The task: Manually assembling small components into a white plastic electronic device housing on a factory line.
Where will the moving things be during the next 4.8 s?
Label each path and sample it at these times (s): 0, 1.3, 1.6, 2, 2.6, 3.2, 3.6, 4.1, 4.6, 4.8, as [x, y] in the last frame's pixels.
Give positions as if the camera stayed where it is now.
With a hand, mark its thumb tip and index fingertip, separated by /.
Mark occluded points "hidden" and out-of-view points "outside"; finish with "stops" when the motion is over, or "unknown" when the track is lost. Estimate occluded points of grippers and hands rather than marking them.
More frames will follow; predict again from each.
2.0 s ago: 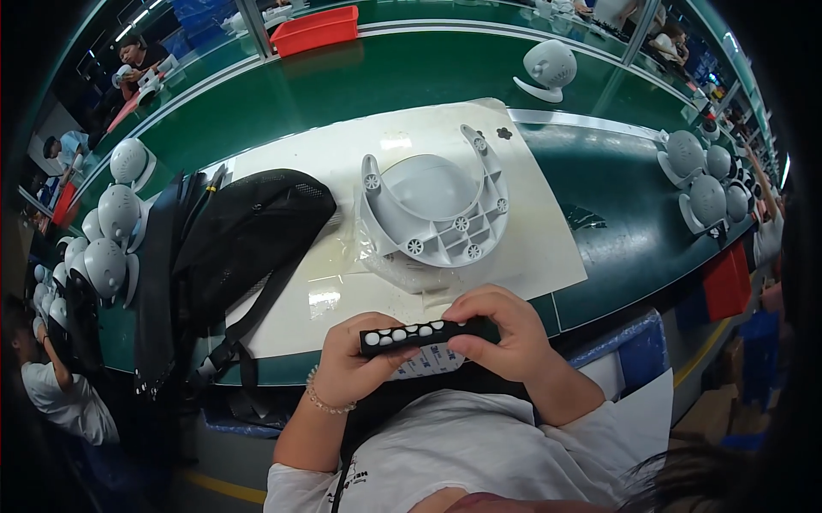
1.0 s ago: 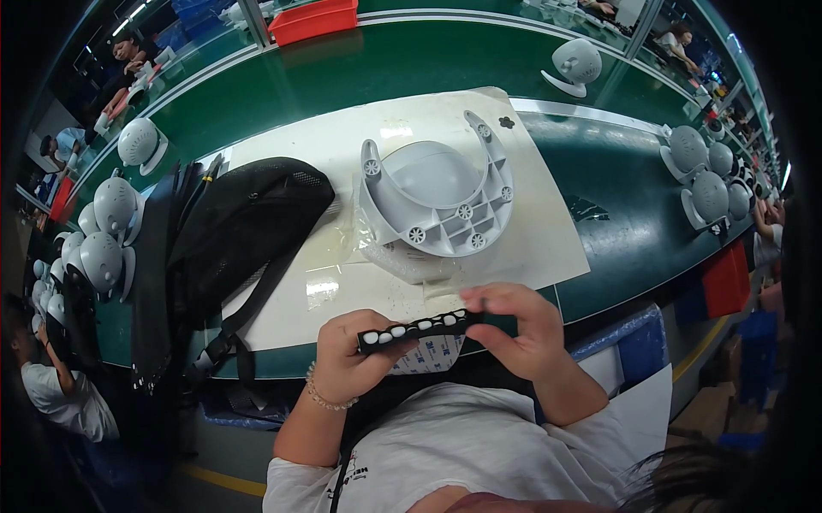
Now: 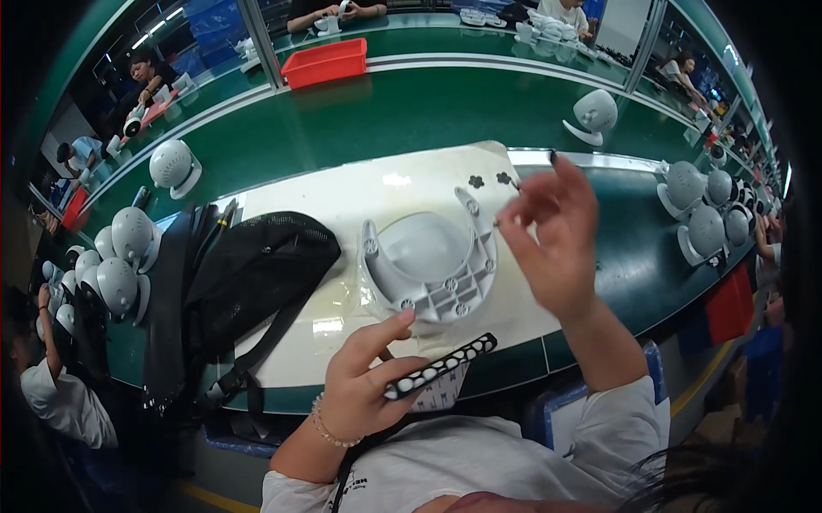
black adhesive pad sheet: [438, 368] [445, 366] [448, 368] [446, 371] [434, 373] [431, 369] [415, 372] [411, 368] [410, 371] [423, 367]
small black round pad: hidden [490, 217] [378, 269] [381, 270] [378, 262] stops
small black round pad: [554, 156] [548, 149] [369, 204] [380, 261] [409, 324] stops
left hand: [415, 379]/[421, 359] [409, 382]/[424, 361] [420, 376]/[428, 361] [422, 374]/[428, 361] [412, 379]/[421, 358] [417, 370]/[417, 355] [415, 369]/[408, 356] [419, 370]/[406, 360] [411, 370]/[399, 359] [419, 374]/[399, 361]
right hand: [501, 241]/[541, 170] [499, 235]/[535, 148] [398, 272]/[376, 203] [412, 288]/[380, 266] [430, 326]/[434, 321] [432, 344]/[424, 314] [421, 376]/[410, 370] [417, 381]/[414, 379] [415, 383]/[408, 381] [431, 392]/[439, 387]

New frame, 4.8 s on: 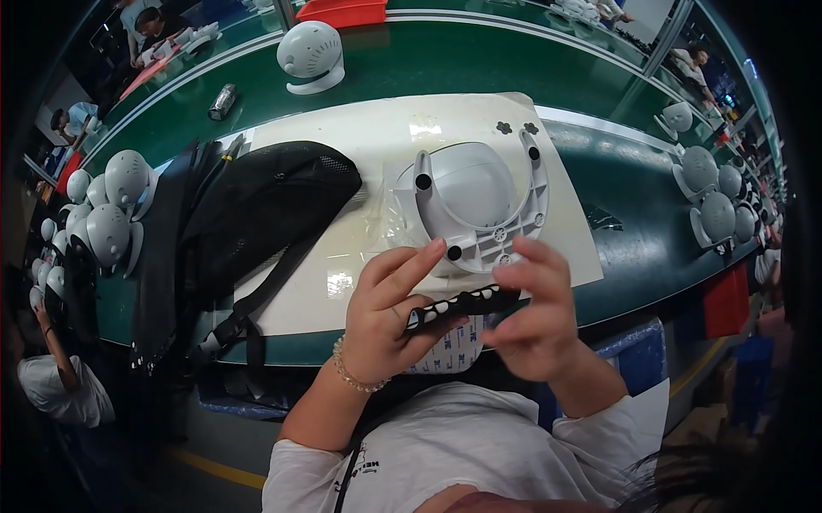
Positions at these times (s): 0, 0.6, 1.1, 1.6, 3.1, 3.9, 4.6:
black adhesive pad sheet: [456, 312] [445, 322] [459, 320] [456, 310] [458, 301] [458, 303] [471, 338]
white round device housing: [471, 198] [471, 198] [471, 198] [471, 198] [471, 198] [471, 198] [589, 73]
small black round pad: hidden hidden [530, 247] [486, 242] [490, 238] [490, 238] hidden
left hand: [450, 321]/[430, 304] [447, 325]/[434, 314] [453, 324]/[434, 312] [452, 307]/[431, 297] [442, 310]/[427, 295] [443, 311]/[426, 296] [438, 349]/[442, 325]
right hand: [472, 337]/[486, 329] [467, 344]/[485, 343] [504, 279]/[546, 244] [492, 291]/[475, 270] [544, 230]/[543, 222] [537, 219]/[544, 196] [577, 87]/[579, 82]

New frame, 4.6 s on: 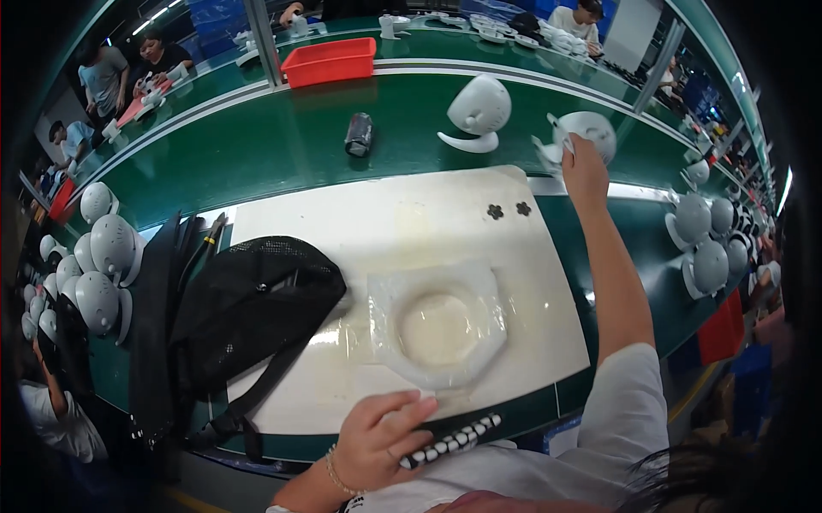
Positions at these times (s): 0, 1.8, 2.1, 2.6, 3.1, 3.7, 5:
black adhesive pad sheet: [451, 441] [457, 422] [445, 422] [436, 434] [434, 422] [424, 416] [425, 418]
white round device housing: [581, 141] hidden [681, 218] stops
white round device housing: [478, 110] [469, 251] [457, 323] [452, 328] stops
left hand: [421, 449]/[424, 432] [457, 439]/[445, 416] [442, 435]/[431, 415] [437, 440]/[420, 427] [420, 420]/[408, 419] [420, 410]/[404, 412] [432, 417]/[417, 413]
right hand: [566, 152]/[568, 145] [550, 176]/[529, 182] [506, 264]/[491, 233] [478, 448]/[489, 423] [500, 423]/[503, 437] [478, 413]/[475, 416] [469, 463]/[453, 459]

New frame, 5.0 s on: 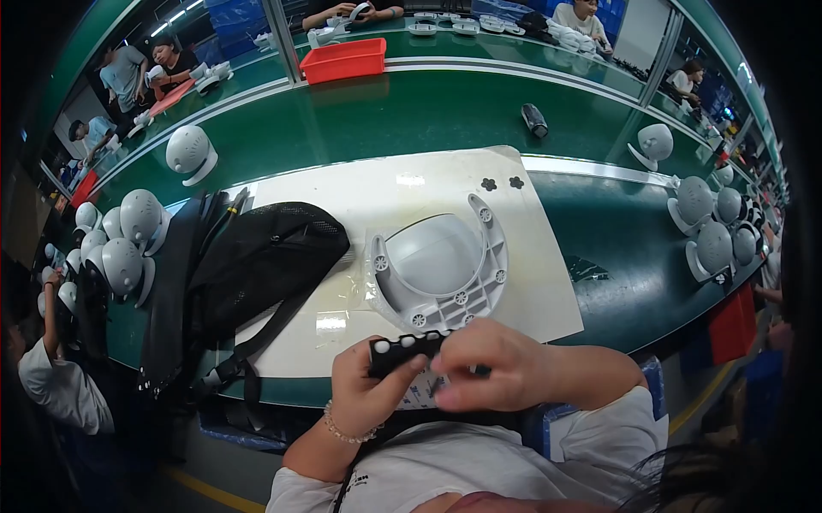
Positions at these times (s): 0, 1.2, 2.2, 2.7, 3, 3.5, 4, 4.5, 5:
black adhesive pad sheet: [414, 353] [455, 372] [448, 372] [449, 369] [447, 367] [439, 399] [414, 396] [424, 390] [420, 390]
small black round pad: hidden [428, 256] [396, 258] stops
small black round pad: hidden [423, 196] [430, 320] stops
left hand: [424, 361]/[411, 358] [428, 379]/[433, 359] [426, 379]/[436, 356] [426, 376]/[434, 357] [427, 375]/[435, 355] [436, 407]/[426, 392] [426, 413]/[408, 395] [423, 404]/[406, 392] [420, 402]/[401, 388]
right hand: [452, 398]/[431, 380] [443, 264]/[434, 199] [449, 319]/[453, 312] [444, 320]/[444, 317] [445, 324]/[439, 316] [452, 410]/[462, 375] [449, 399]/[455, 380] [469, 398]/[486, 383] [466, 401]/[471, 400]

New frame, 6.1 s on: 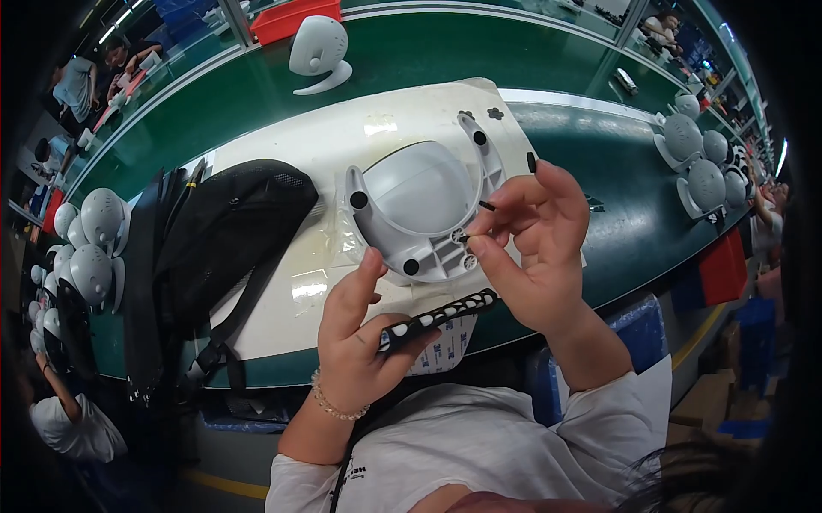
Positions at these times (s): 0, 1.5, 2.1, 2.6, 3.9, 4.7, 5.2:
black adhesive pad sheet: [437, 323] [434, 314] stops
small black round pad: [532, 162] [523, 178] [512, 192] [512, 245] [468, 264] stops
left hand: [426, 332]/[401, 315] [418, 320]/[391, 315] stops
right hand: [476, 249]/[532, 162] [515, 216]/[530, 172] [515, 227]/[517, 197] [508, 253]/[517, 233] [478, 264]/[478, 258] [480, 261]/[479, 255] [494, 292]/[468, 267]

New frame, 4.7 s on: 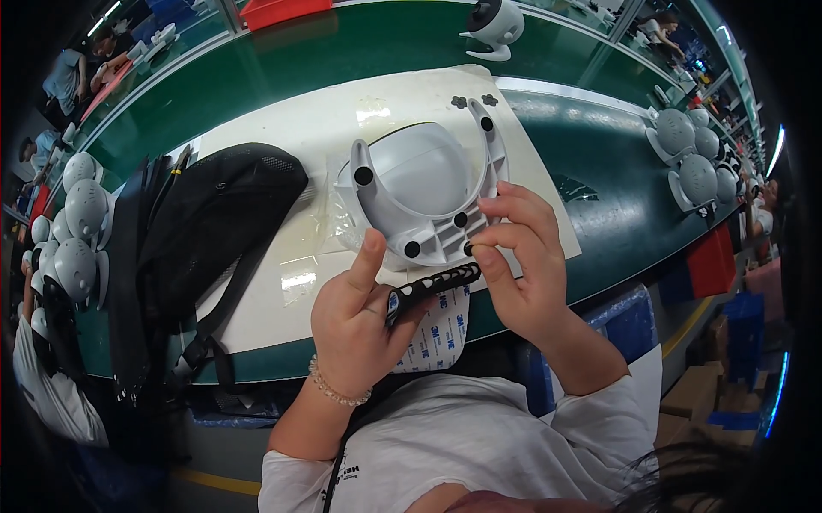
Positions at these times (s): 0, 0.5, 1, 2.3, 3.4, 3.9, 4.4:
black adhesive pad sheet: [434, 294] [433, 297] [434, 295] [424, 331] [413, 293] [406, 288] [405, 337]
white round device housing: [425, 183] [425, 183] [427, 182] [479, 4] stops
white round device housing: [495, 24] [495, 24] [495, 24] [552, 39] [409, 205] [416, 199] [420, 205]
left hand: [416, 301]/[388, 303] [417, 303]/[387, 305] [418, 300]/[392, 297] [418, 346]/[401, 305] [409, 299]/[343, 222] [397, 294]/[337, 216] [420, 351]/[403, 328]
right hand: [480, 245]/[479, 240] [493, 279]/[467, 252] [501, 194]/[475, 160] [555, 32]/[578, 41] [456, 130]/[467, 192] [468, 150]/[489, 197] [459, 339]/[452, 307]

